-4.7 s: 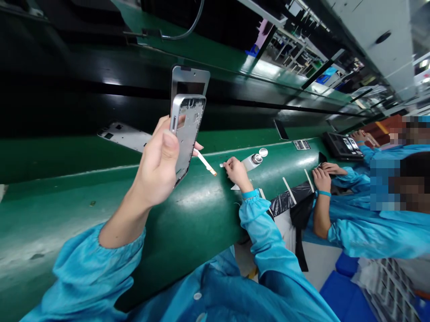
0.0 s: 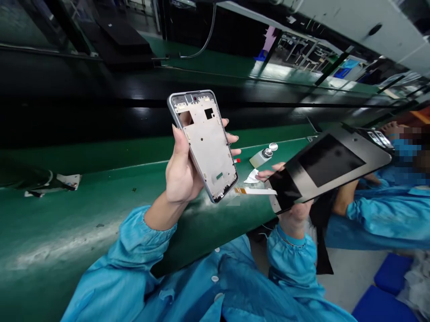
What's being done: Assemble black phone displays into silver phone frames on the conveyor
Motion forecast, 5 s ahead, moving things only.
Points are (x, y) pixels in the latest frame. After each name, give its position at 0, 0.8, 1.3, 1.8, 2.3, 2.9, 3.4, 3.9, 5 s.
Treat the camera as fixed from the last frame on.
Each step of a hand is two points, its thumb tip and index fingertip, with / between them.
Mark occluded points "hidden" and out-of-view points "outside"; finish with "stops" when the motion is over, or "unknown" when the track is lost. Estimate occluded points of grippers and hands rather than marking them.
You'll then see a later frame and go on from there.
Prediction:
silver phone frame: (204, 145) (221, 154) (227, 163) (222, 166) (225, 166) (212, 160) (218, 166) (230, 195) (234, 191)
black phone display: (326, 167) (266, 161) (249, 162) (228, 161) (229, 165) (213, 160) (220, 167) (230, 195) (234, 191)
left hand: (174, 115)/(214, 110) (228, 174)/(212, 108) (235, 173)/(217, 118) (232, 183)/(227, 127) (229, 190)/(230, 124) (197, 137)/(218, 112) (214, 156)/(230, 118) (221, 148)/(247, 158) (248, 151)/(252, 160)
right hand: (297, 204)/(278, 172) (252, 209)/(254, 166) (240, 207)/(245, 155) (223, 208)/(237, 154) (220, 199)/(228, 157) (202, 192)/(225, 152) (205, 199)/(227, 158) (269, 166)/(229, 150) (262, 148)/(243, 174)

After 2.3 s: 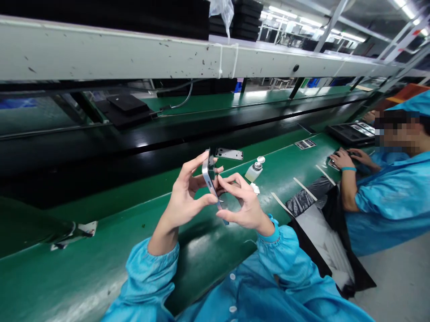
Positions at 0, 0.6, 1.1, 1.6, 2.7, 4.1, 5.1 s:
silver phone frame: (214, 186) (207, 182) (210, 187) (224, 207) (229, 204) (176, 191) (190, 175)
black phone display: (217, 184) (208, 182) (212, 187) (224, 207) (229, 204) (176, 191) (190, 175)
left hand: (212, 203)/(204, 155) (182, 170)/(197, 148) (196, 180)/(206, 150) (197, 174)/(227, 176) (224, 170)/(235, 176) (125, 167)/(159, 155) (123, 167)/(161, 153)
right hand: (214, 215)/(214, 178) (201, 213)/(212, 175) (205, 219)/(214, 179) (241, 178)/(215, 173) (236, 166)/(233, 190) (196, 239)/(210, 259) (191, 236)/(197, 246)

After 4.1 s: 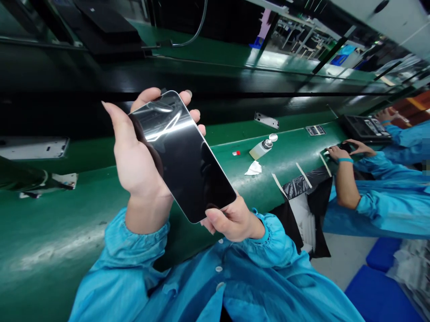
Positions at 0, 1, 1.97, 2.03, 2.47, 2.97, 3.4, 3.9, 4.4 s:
silver phone frame: (183, 156) (226, 133) (259, 106) (262, 104) (283, 105) stops
black phone display: (183, 156) (226, 133) (259, 105) (263, 104) (283, 105) stops
silver phone frame: (267, 120) (267, 120) (267, 120) (267, 120) (267, 120) (267, 120) (275, 115) (269, 103) (221, 115)
left hand: (103, 105)/(159, 96) (98, 103)/(163, 93) (230, 77)/(236, 91) (241, 80)/(240, 93) (253, 95)/(247, 96) (272, 114)/(269, 101) (282, 111)/(279, 105) (281, 98)/(283, 81) (229, 68)/(251, 70)
right hand: (204, 217)/(211, 234) (195, 211)/(196, 218) (264, 183)/(263, 193) (262, 184)/(263, 192) unknown

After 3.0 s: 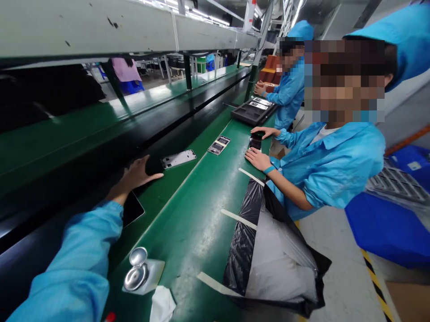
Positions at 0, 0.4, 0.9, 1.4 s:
silver phone frame: (179, 159) (183, 156) (163, 155) (53, 277)
left hand: (167, 175)/(153, 163) (176, 163)/(170, 155) (156, 158)/(143, 141) outside
right hand: (251, 144)/(246, 146) (255, 153)/(252, 149) (255, 150)/(247, 151) outside

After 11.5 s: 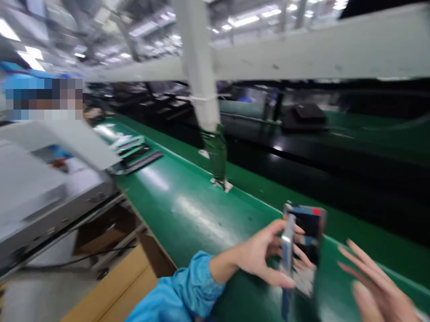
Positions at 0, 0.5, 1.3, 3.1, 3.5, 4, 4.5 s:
silver phone frame: (288, 264) (348, 314) (333, 276) (278, 223) (281, 244) (276, 240) (285, 239)
black phone display: (307, 246) (377, 272) (357, 255) hidden hidden hidden outside
clear film with red pull tab: (315, 212) (408, 272) outside hidden hidden hidden hidden
left hand: (295, 302)/(302, 239) outside/(374, 291) (356, 297)/(333, 235) (269, 202)/(278, 211) (257, 207)/(288, 214) (254, 203)/(300, 215) (255, 205)/(303, 217)
right hand: (335, 278)/(337, 244) (424, 317)/(417, 280) (421, 287)/outside unknown

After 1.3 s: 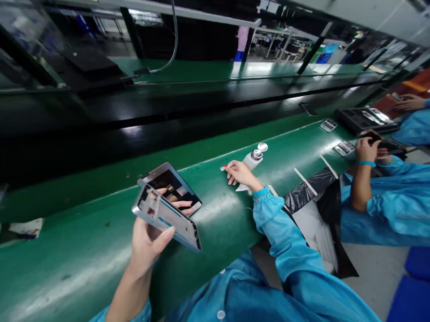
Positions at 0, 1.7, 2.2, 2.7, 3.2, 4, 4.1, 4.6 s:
silver phone frame: (167, 219) (135, 214) (130, 238) (122, 241) (52, 273) (97, 236) (90, 237) (88, 243)
black phone display: (171, 190) hidden hidden hidden (215, 173) (210, 188) (220, 181) (190, 208)
clear film with red pull tab: (224, 168) hidden hidden hidden hidden hidden (198, 187) (198, 187)
left hand: (170, 223)/(163, 187) (102, 209)/(130, 203) (64, 241)/(125, 203) (56, 241)/(132, 196) outside/(77, 219) (17, 261)/(31, 198) (2, 264)/(25, 198) (9, 278)/(34, 197)

